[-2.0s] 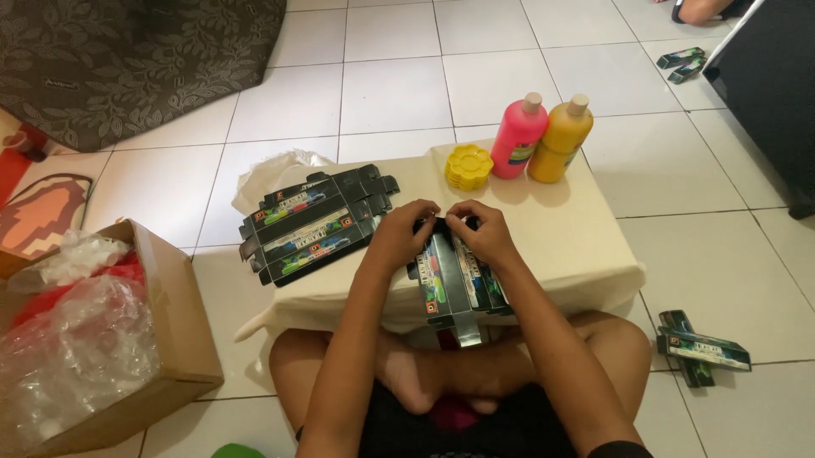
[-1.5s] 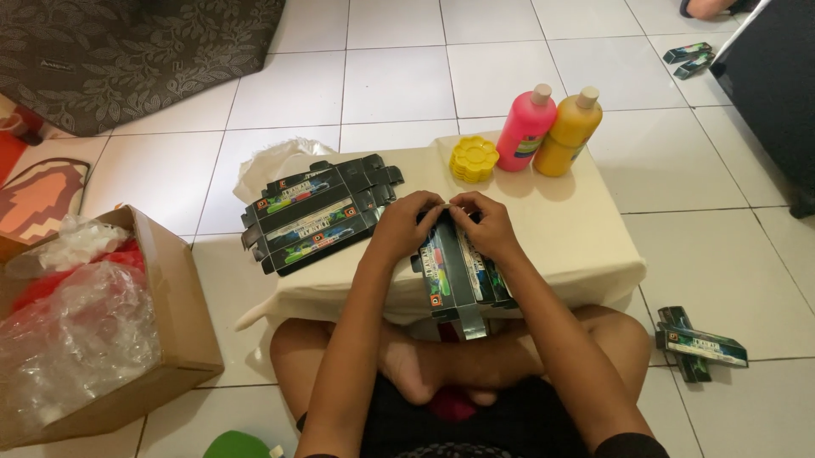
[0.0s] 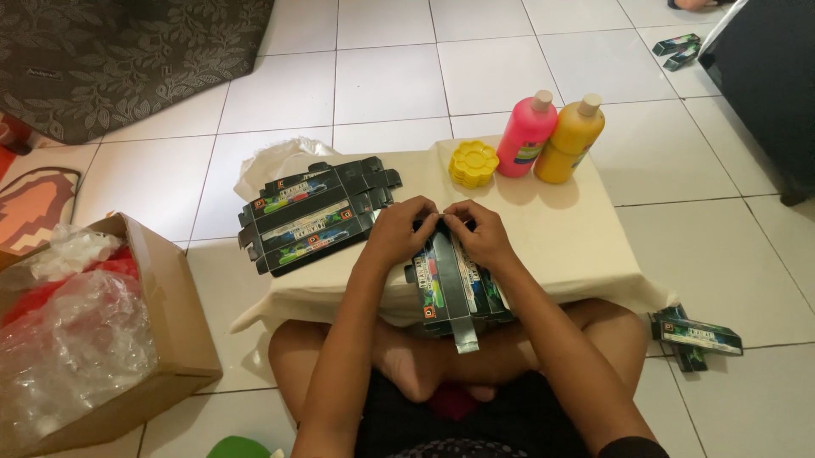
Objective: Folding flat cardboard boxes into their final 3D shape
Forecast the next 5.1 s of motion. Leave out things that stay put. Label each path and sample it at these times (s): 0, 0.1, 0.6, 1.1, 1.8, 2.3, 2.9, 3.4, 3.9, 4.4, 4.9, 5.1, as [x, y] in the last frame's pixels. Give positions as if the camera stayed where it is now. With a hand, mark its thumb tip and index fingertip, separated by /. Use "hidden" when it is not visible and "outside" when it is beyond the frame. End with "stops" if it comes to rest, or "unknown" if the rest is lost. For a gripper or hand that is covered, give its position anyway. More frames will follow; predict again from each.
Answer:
black printed flat carton: [455, 279] [455, 278] [454, 277] [454, 277] [454, 279] [455, 276] [462, 260] [452, 275] [452, 288] [437, 273] stops
left hand: [435, 219]/[435, 215] [437, 220]/[435, 214] [435, 220]/[435, 215] [432, 219]/[435, 213] [433, 222]/[435, 214] [433, 222]/[435, 208] [444, 243]/[439, 206] [435, 247]/[442, 228] [428, 236]/[433, 225] [435, 246]/[433, 228] [440, 255]/[434, 232] [439, 259]/[433, 230]
right hand: [443, 218]/[445, 214] [446, 216]/[446, 212] [444, 218]/[446, 213] [443, 217]/[445, 209] [444, 219]/[446, 213] [455, 210]/[460, 206] [511, 208]/[514, 207] [463, 237]/[457, 223] [448, 252]/[446, 229] [440, 237]/[440, 233] [449, 254]/[437, 240] [448, 259]/[437, 232]

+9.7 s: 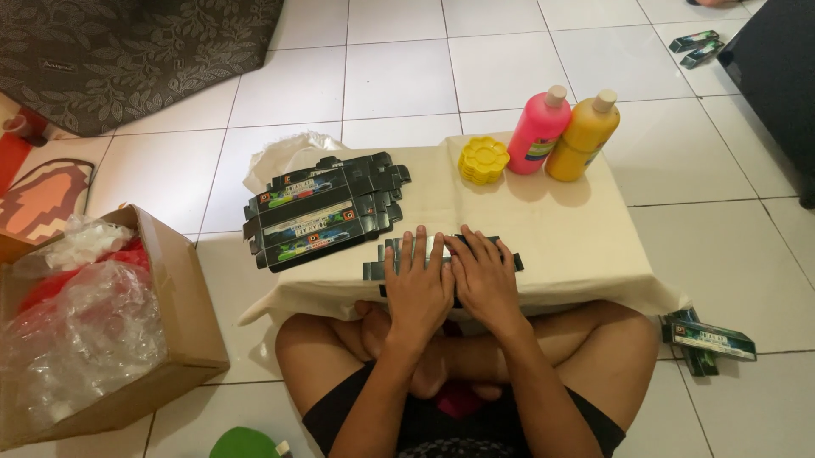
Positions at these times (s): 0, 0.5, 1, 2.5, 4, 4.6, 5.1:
black printed flat carton: [444, 272] [460, 278] [441, 281] [444, 277] [441, 289] stops
left hand: [446, 262]/[441, 233] [476, 278]/[471, 254] [449, 272]/[453, 268] [444, 253]/[445, 221] [444, 258]/[441, 227] stops
right hand: [453, 258]/[446, 238] [477, 267]/[483, 254] [471, 236]/[476, 223] [454, 237]/[452, 219] [466, 239]/[454, 237] [457, 245]/[448, 234] [451, 256]/[450, 239]

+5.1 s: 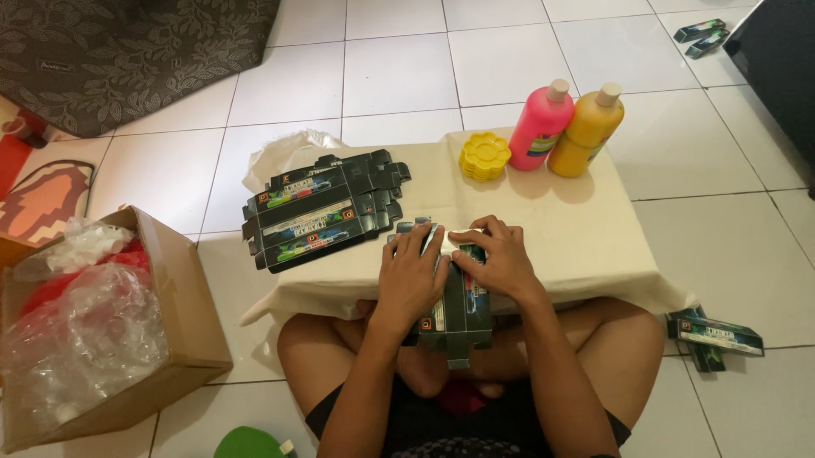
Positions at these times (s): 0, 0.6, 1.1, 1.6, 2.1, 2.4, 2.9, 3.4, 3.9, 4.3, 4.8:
left hand: [447, 257]/[442, 228] [442, 252]/[443, 248] [443, 250]/[442, 246] [446, 250]/[444, 237] [447, 250]/[443, 234] [448, 249]/[443, 234] [433, 245]/[432, 232] [436, 243]/[436, 210] [444, 264]/[440, 243] [437, 246]/[440, 240] [437, 247]/[434, 238]
right hand: [453, 257]/[452, 239] [454, 256]/[457, 250] [455, 253]/[459, 248] [450, 251]/[453, 239] [451, 249]/[453, 240] [455, 247]/[455, 239] [457, 249]/[451, 244] [453, 254]/[452, 244] [452, 248]/[447, 236] [448, 242]/[442, 231] [444, 240]/[447, 227]

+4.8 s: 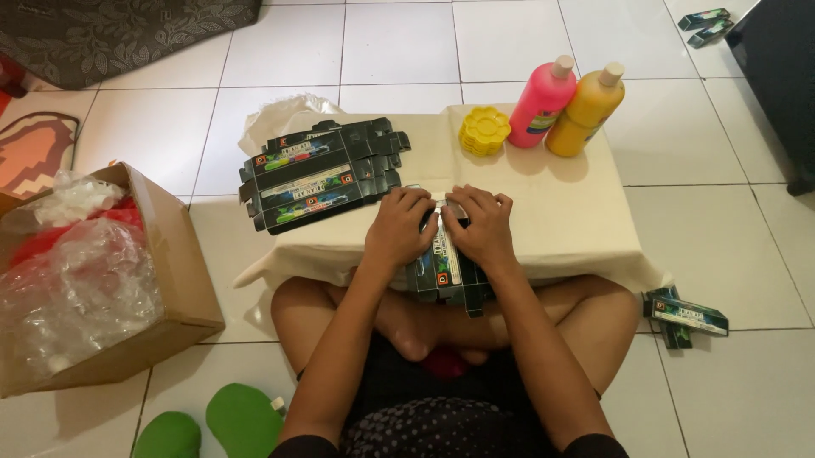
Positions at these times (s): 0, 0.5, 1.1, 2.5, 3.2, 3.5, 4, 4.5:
left hand: [436, 213]/[434, 205] [433, 218]/[432, 210] [432, 217]/[429, 207] [430, 220]/[428, 213] [432, 220]/[424, 220] [425, 219]/[427, 216] [419, 223]/[428, 218] [417, 214]/[426, 192]
right hand: [443, 207]/[446, 195] [441, 212]/[442, 203] [444, 212]/[435, 194] [444, 214]/[439, 193] [445, 214]/[438, 197] [443, 214]/[435, 199] [438, 199]/[436, 174] [432, 202]/[434, 195]

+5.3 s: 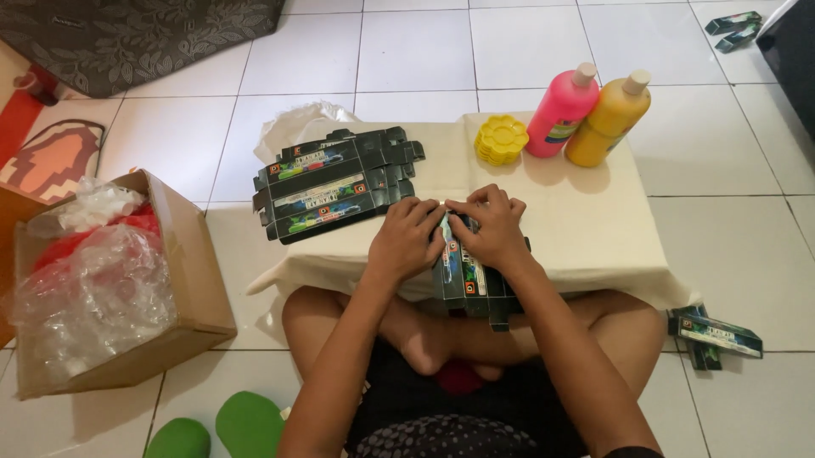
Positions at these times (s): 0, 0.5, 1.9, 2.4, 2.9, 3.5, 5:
black printed flat carton: [479, 266] [480, 266] [474, 269] [464, 267] [457, 253] [455, 253] [459, 263]
left hand: [439, 227]/[446, 206] [440, 228]/[446, 210] [440, 232]/[440, 217] [430, 237]/[428, 231] [432, 215]/[439, 222] [449, 234]/[448, 215] [428, 220]/[429, 219]
right hand: [448, 218]/[447, 206] [451, 218]/[451, 206] [457, 225]/[456, 214] [493, 205]/[489, 220] [494, 218]/[492, 210] [470, 233]/[466, 223] [484, 226]/[481, 219]

